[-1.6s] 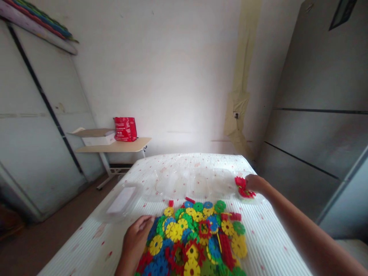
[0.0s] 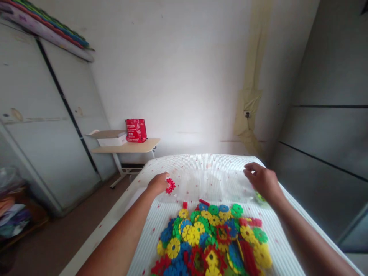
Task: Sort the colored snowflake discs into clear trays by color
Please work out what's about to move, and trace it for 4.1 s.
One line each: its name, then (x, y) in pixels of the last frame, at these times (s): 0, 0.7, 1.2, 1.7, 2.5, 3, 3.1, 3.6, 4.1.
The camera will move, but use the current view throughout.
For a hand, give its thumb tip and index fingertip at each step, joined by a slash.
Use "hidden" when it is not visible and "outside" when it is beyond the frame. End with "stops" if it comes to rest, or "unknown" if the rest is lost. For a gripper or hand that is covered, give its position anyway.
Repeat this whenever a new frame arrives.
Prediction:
red square toothed piece: (257, 184) (256, 184) (254, 182) (247, 181) (233, 179) (183, 185) (170, 183) (171, 189) (169, 190)
left hand: (165, 184)/(169, 178) (168, 186)/(170, 186) (168, 179)/(172, 180) (164, 178)/(169, 178) (197, 181)/(198, 179) (179, 185)/(182, 182) (168, 182)/(172, 179) (168, 189)/(172, 185) (162, 194)/(165, 192)
right hand: (246, 171)/(244, 170) (259, 188)/(259, 182) (258, 188)/(258, 183) unknown

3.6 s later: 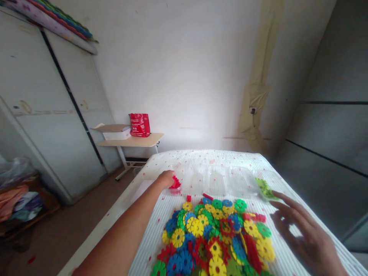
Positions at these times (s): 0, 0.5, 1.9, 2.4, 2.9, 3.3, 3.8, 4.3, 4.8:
small red block: (260, 219) (260, 219) (229, 201) (168, 180) stops
left hand: (172, 183)/(176, 179) (167, 187)/(169, 186) (156, 212)/(158, 207) stops
right hand: (276, 220)/(270, 208) (277, 218)/(266, 213) (233, 210)/(229, 206) (179, 183)/(180, 174) (239, 202)/(235, 203) (262, 244)/(258, 243) (261, 229)/(258, 229) (276, 228)/(271, 229) (243, 272)/(232, 272)

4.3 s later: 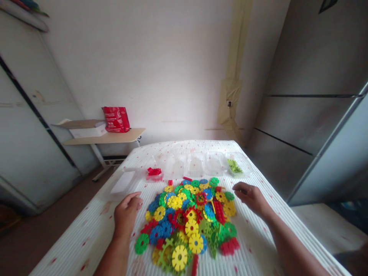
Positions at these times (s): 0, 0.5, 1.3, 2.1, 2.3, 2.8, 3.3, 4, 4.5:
light green toothed piece: hidden hidden hidden (218, 199) (220, 198) (222, 196) (220, 197) (224, 188) (234, 159)
right hand: (236, 191)/(233, 193) (209, 224)/(201, 226) (206, 238)/(196, 216) (225, 199)/(218, 190) (227, 199)/(221, 189) (232, 204)/(221, 188) (229, 204)/(217, 188) (229, 193)/(225, 180) (238, 163)/(234, 156)

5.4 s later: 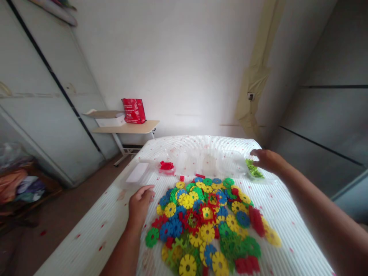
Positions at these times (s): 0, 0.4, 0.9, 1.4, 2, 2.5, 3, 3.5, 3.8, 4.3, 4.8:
light green square toothed piece: hidden hidden hidden hidden hidden (230, 246) (230, 246) (229, 245) (229, 240) (272, 166) (262, 165)
right hand: (254, 163)/(249, 157) (195, 229)/(186, 225) (212, 218)/(205, 217) (197, 218)/(199, 219) (215, 204)/(206, 203) (237, 235)/(224, 230) (242, 246)/(228, 239) (243, 247)/(231, 243) (245, 246)/(231, 237) (282, 173)/(275, 167) (267, 163)/(266, 163)

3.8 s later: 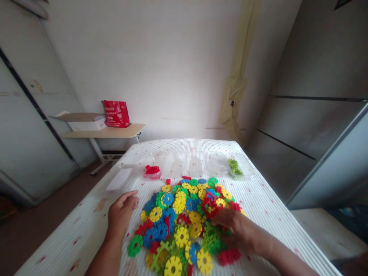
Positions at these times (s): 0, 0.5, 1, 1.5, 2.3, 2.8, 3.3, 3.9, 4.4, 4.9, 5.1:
light green square toothed piece: (212, 235) (247, 164) (240, 163) (239, 170) stops
light green square lattice piece: hidden hidden hidden hidden hidden hidden (179, 238) (188, 223) (193, 230) (190, 235) (185, 228)
right hand: (226, 239)/(215, 232) (256, 169)/(251, 165) (245, 161)/(244, 162) (247, 164)/(244, 164) (217, 237)/(208, 239) unknown

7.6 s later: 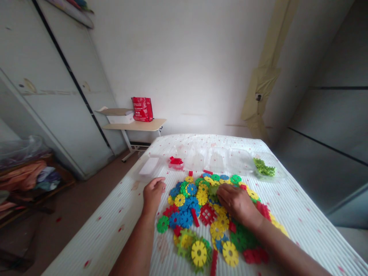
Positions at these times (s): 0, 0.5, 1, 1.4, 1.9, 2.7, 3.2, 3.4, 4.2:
light green square lattice piece: (214, 195) (215, 196) (215, 194) (250, 159) (260, 160) stops
light green gear-shaped piece: (214, 192) (214, 194) (215, 192) (249, 157) (259, 159) stops
right hand: (220, 194)/(222, 203) (222, 202)/(217, 194) (219, 205)/(211, 188) (250, 165)/(248, 152) (258, 160)/(260, 157) (214, 176)/(206, 175) (197, 195)/(191, 196) (208, 196)/(200, 197) (191, 196)/(186, 196)

